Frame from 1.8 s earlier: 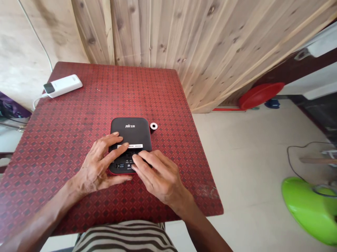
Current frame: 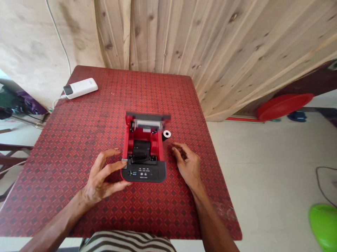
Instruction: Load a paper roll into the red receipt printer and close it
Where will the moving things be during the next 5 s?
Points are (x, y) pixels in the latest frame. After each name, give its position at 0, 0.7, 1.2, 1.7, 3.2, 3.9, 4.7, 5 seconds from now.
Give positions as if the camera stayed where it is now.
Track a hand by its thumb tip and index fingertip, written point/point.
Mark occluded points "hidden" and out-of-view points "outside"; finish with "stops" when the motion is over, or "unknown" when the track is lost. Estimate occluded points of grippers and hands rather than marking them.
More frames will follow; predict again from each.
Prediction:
black paper roll with white end: (141, 150) (140, 144) (158, 155) (165, 165) hidden hidden hidden hidden
black paper roll with white end: (166, 135) (166, 135) (166, 135) (166, 135) (139, 146) stops
left hand: (127, 178)/(124, 163) (129, 180)/(126, 162) (128, 176)/(126, 160) (130, 174)/(127, 159) (129, 178)/(127, 160) (130, 181)/(127, 160) (139, 191)/(140, 154) (138, 178)/(141, 156)
right hand: (173, 147)/(170, 146) (137, 145)/(135, 144) (156, 160)/(156, 152) (163, 172)/(162, 162) (144, 144)/(141, 146) (142, 164)/(137, 163) (151, 174)/(140, 171) (166, 165)/(161, 156)

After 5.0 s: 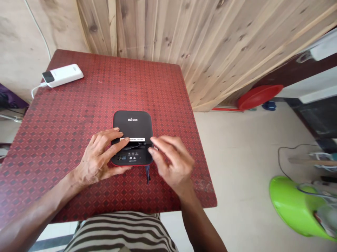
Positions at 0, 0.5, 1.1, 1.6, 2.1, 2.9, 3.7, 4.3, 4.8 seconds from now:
black paper roll with white end: hidden (155, 151) (155, 151) (155, 151) (155, 151) (155, 151) (155, 150) (128, 134) (126, 133)
black paper roll with white end: (131, 134) (131, 134) (131, 134) (131, 134) (129, 133) (169, 120) (156, 125) stops
left hand: (128, 163)/(130, 140) (121, 163)/(116, 147) (121, 163)/(115, 148) (121, 162)/(114, 148) (121, 163)/(113, 145) (124, 162)/(119, 141) (124, 161)/(119, 140) (124, 164)/(116, 139) (124, 164)/(117, 139)
right hand: (153, 148)/(148, 140) (160, 131)/(155, 131) (160, 131)/(156, 131) (160, 131)/(156, 131) (132, 132)/(127, 132) (160, 127)/(165, 120) (157, 156)/(153, 148) (134, 131)/(129, 135) (135, 132)/(124, 134)

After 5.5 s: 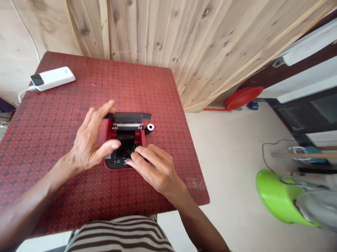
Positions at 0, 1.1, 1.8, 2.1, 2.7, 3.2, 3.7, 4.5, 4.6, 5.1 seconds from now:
black paper roll with white end: (126, 138) (126, 138) (126, 138) (126, 138) (126, 138) (126, 138) (120, 134) (149, 153) stops
left hand: (122, 145)/(114, 104) (123, 167)/(117, 143) (114, 166)/(106, 145) (115, 167)/(106, 147) (113, 167)/(107, 152) (114, 165)/(107, 150) (119, 165)/(107, 142) (121, 166)/(108, 138) stops
right hand: (132, 158)/(131, 159) (154, 152)/(141, 146) (150, 153)/(139, 146) (154, 155)/(141, 147) (158, 141)/(144, 145) (138, 138)/(131, 136) (123, 132)/(119, 132) (148, 159)/(145, 149) (151, 158)/(149, 147) (152, 133)/(152, 124)

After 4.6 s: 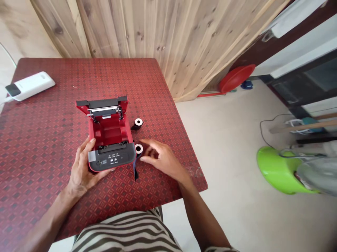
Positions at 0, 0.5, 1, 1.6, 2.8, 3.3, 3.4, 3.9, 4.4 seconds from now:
black paper roll with white end: (138, 124) (141, 122) (107, 134) (107, 135) (105, 136) hidden hidden hidden hidden
left hand: (112, 166)/(92, 141) (112, 165)/(93, 141) (112, 166)/(92, 141) (112, 166)/(93, 141) (88, 118)/(85, 86) (114, 176)/(108, 140) (113, 171)/(109, 140) (112, 168)/(99, 140) (105, 168)/(91, 155)
right hand: (142, 153)/(139, 143) (140, 128)/(139, 120) (112, 133)/(110, 136) (116, 132)/(109, 136) (117, 151)/(110, 156) (119, 158)/(108, 160) (120, 157)/(109, 157) (139, 128)/(135, 129) (139, 128)/(135, 130)

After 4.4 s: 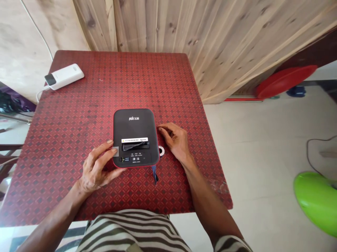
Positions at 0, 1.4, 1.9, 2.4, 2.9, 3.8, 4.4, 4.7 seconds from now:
black paper roll with white end: (161, 151) (161, 151) (161, 151) (161, 151) (161, 151) (130, 132) (130, 134) (131, 135)
black paper roll with white end: hidden (130, 130) (129, 129) (160, 115) (158, 119) stops
left hand: (123, 164)/(115, 150) (123, 164)/(116, 149) (123, 163)/(116, 149) (123, 161)/(116, 148) (124, 162)/(116, 147) (123, 165)/(117, 149) (123, 168)/(117, 149) (113, 154)/(106, 128)
right hand: (161, 128)/(156, 130) (133, 123)/(127, 123) (133, 131)/(129, 128) (156, 120)/(158, 114) (165, 148)/(161, 139) (134, 129)/(133, 135) (135, 148)/(125, 146) (134, 150)/(132, 152)

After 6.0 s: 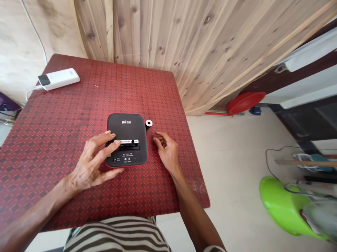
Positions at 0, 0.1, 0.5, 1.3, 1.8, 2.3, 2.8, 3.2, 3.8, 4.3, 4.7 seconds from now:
black paper roll with white end: hidden hidden hidden (127, 137) (124, 134) (122, 134) (151, 151) (150, 153) hidden hidden hidden
black paper roll with white end: (148, 125) (148, 125) (148, 125) (148, 125) (148, 125) (148, 125) (148, 125) (148, 125) (156, 146) (123, 135) (123, 135)
left hand: (120, 166)/(118, 144) (116, 166)/(114, 147) (115, 165)/(110, 150) (115, 163)/(110, 151) (114, 164)/(110, 151) (115, 165)/(110, 148) (119, 164)/(113, 142) stops
right hand: (156, 137)/(154, 134) (155, 137)/(152, 136) (154, 137)/(151, 138) (154, 137)/(151, 138) (127, 133)/(122, 133) (125, 137)/(124, 136) (150, 157)/(149, 149) (158, 136)/(157, 126) (149, 152)/(144, 141) (129, 134)/(127, 138) (127, 131)/(125, 136)

